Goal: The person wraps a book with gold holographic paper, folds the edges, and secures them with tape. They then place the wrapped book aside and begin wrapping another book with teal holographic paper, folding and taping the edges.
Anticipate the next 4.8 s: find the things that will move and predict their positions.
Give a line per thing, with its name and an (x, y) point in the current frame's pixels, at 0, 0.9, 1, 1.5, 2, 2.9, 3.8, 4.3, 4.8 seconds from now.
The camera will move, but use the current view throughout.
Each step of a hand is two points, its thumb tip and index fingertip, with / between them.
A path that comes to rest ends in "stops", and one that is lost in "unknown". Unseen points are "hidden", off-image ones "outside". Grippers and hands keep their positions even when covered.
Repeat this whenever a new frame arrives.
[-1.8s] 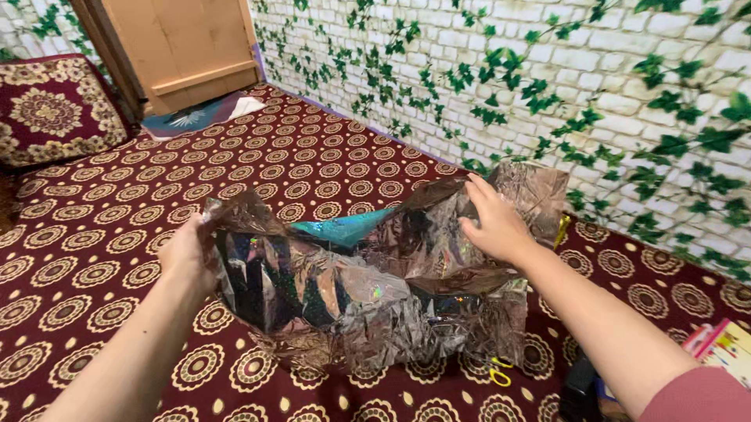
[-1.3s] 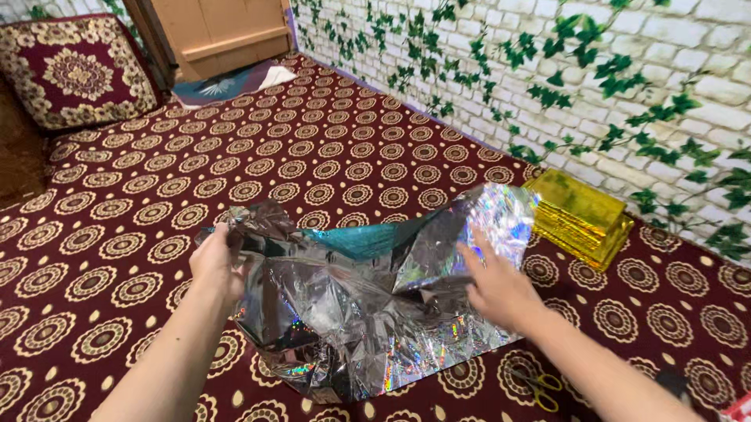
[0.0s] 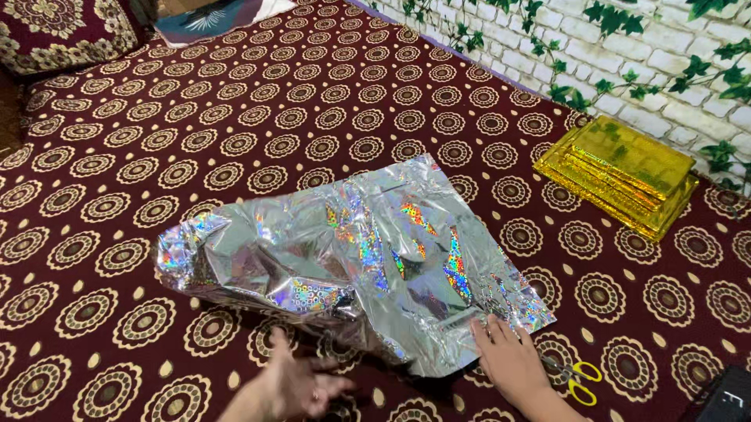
teal and silver holographic wrapping paper: (358, 264) (334, 247) (340, 259) (373, 285) (370, 300) (338, 289) stops
blue and white books: outside outside outside outside outside outside outside outside (651, 248)
left hand: (274, 324)/(341, 357) (229, 268)/(225, 273) (216, 287)/(213, 294) (182, 350)/(165, 364) (177, 370)/(151, 375) (654, 365)/(676, 299) outside/(722, 373) (535, 237)/(557, 180) (340, 250)/(328, 211)
right hand: (480, 355)/(474, 317) (493, 340)/(489, 324) (490, 342)/(491, 333) (527, 374)/(519, 355) (531, 385)/(519, 365) outside outside outside (679, 178)/(687, 161)

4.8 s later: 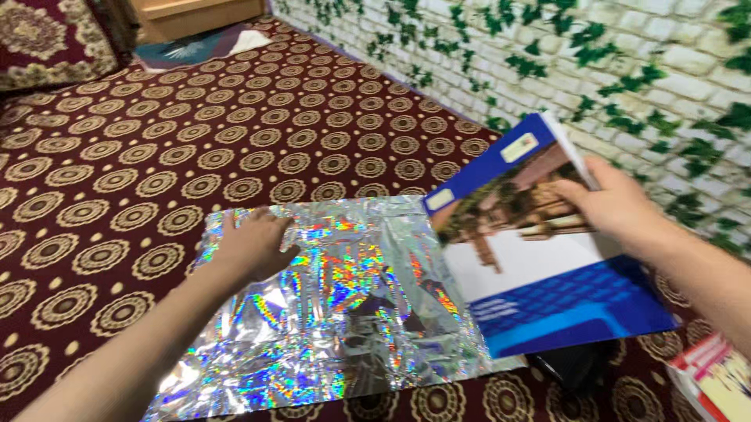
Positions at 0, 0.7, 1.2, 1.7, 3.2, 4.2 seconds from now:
blue and white books: (540, 240) (349, 273) (332, 289) (367, 276) stops
black plastic box: (575, 366) (575, 366) (575, 366) (558, 361) (579, 344) (579, 344)
yellow-handled scissors: (501, 343) (501, 343) (501, 343) (501, 343) (521, 339) (564, 327)
left hand: (296, 252)/(287, 220) (312, 310)/(317, 310) (293, 330)/(278, 331) (433, 382)/(446, 354) (448, 347)/(456, 326) (312, 296)/(310, 286)
right hand: (560, 187)/(568, 174) (399, 245)/(395, 247) (549, 284)/(546, 279) (608, 349)/(585, 327) (513, 359)/(522, 343) (571, 342)/(590, 332)

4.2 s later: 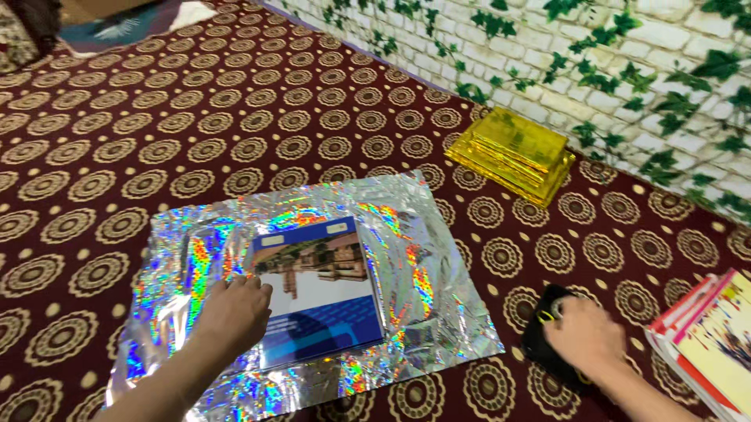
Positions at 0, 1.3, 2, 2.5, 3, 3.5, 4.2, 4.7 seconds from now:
teal and silver holographic wrapping paper: (305, 293) (305, 293) (305, 293) (305, 293) (305, 293) (304, 303) (298, 303) (292, 306)
blue and white books: (317, 291) (298, 291) (309, 290) (323, 281) (314, 275) (299, 314) stops
yellow-handled scissors: (546, 316) hidden (560, 349) stops
left hand: (265, 312)/(262, 299) (276, 363)/(273, 354) (285, 354)/(259, 343) (290, 327)/(285, 342) (276, 320)/(276, 327) (288, 385)/(297, 360) (275, 412)/(281, 389) (264, 416)/(274, 389)
right hand: (552, 325)/(571, 312) (351, 366)/(361, 301) (376, 313)/(373, 313) (382, 302)/(386, 288) (374, 312)/(390, 276) (363, 375)/(359, 341) (363, 417)/(355, 377) (393, 378)/(389, 370)

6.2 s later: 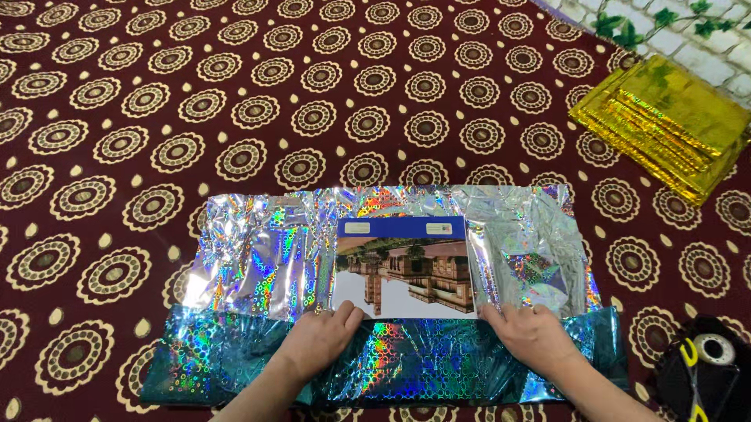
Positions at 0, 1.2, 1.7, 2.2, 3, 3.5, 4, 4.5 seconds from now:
teal and silver holographic wrapping paper: (387, 311) (389, 313) (370, 303) (366, 309) (361, 297) (362, 302) (359, 306) (356, 306)
black plastic box: (706, 373) (706, 373) (706, 373) (706, 373) (706, 373) (706, 373) (706, 373) (717, 421)
roll of clear tape: (713, 349) (713, 349) (713, 349) (713, 349) (689, 337) (706, 346) (741, 373) outside
left hand: (344, 330)/(348, 316) (403, 390)/(387, 335) (384, 351)/(355, 307) (421, 375)/(406, 324) (411, 373)/(401, 321) stops
right hand: (503, 322)/(489, 306) (420, 363)/(403, 325) (419, 337)/(413, 301) (478, 318)/(469, 293) (690, 333)/(718, 348) (711, 339)/(715, 330) (725, 344)/(712, 347) outside

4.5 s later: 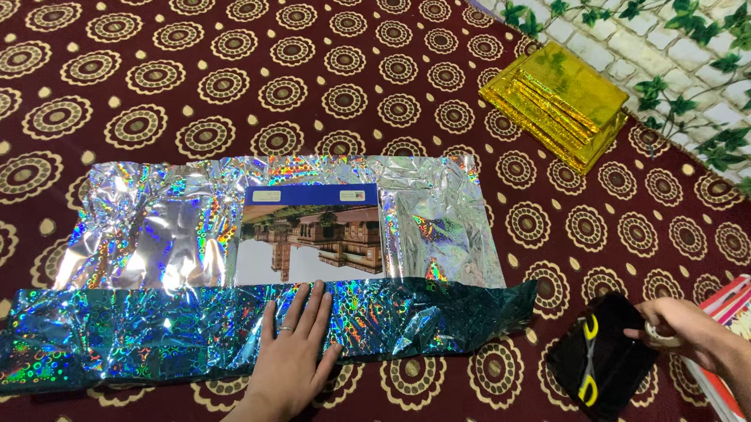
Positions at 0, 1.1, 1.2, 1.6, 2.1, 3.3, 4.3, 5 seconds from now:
teal and silver holographic wrapping paper: (276, 281) (275, 277) (273, 278) (279, 277) (279, 274) (300, 278) (308, 281) (311, 282)
black plastic box: (603, 355) (614, 370) (616, 368) (619, 354) (616, 352) hidden hidden hidden
roll of clear tape: (661, 335) (647, 331) (643, 327) (619, 304) hidden (311, 268) (278, 269) (268, 268)
left hand: (337, 344)/(326, 292) (338, 343)/(326, 290) (339, 342)/(326, 291) (338, 341)/(325, 290) (340, 341)/(324, 289) (341, 341)/(314, 298) (272, 317)/(224, 286) (270, 318)/(230, 284)
right hand: (647, 316)/(659, 323) (629, 315)/(617, 316) (619, 308)/(618, 316) (587, 279)/(598, 298) (579, 302)/(579, 295) (297, 269)/(304, 258) (259, 280)/(272, 263) (259, 281)/(268, 257)

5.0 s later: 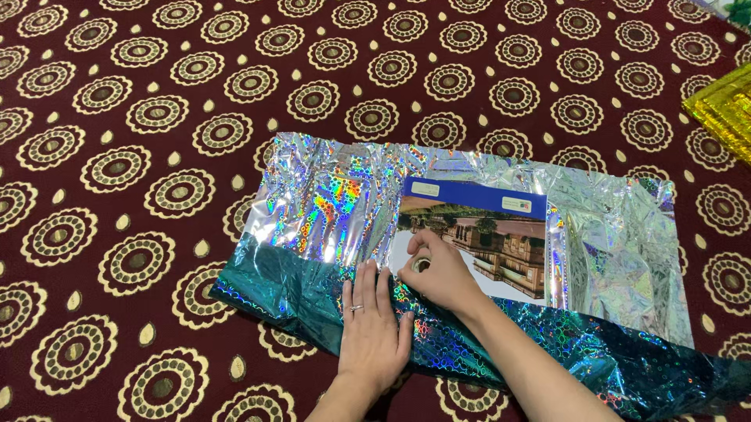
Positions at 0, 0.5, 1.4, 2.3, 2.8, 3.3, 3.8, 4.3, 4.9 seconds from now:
teal and silver holographic wrapping paper: (458, 291) (459, 292) (454, 279) (446, 278) (444, 278) (446, 278) (438, 277) (426, 273) (428, 268)
roll of clear tape: (420, 265) (420, 263) (444, 249) hidden hidden hidden hidden hidden hidden
left hand: (409, 313)/(380, 269) (409, 314)/(389, 270) (405, 307)/(387, 264) (399, 306)/(382, 261) (400, 305)/(383, 261) (401, 305)/(384, 261) (401, 304)/(385, 259) (427, 317)/(373, 255) (436, 310)/(397, 250)
right hand: (402, 273)/(414, 253) (403, 271)/(413, 252) (444, 279)/(430, 263) (491, 305)/(463, 277) (534, 307)/(466, 279) (524, 300)/(470, 279) (535, 302)/(484, 281) (528, 300)/(484, 276) (530, 301)/(489, 273)

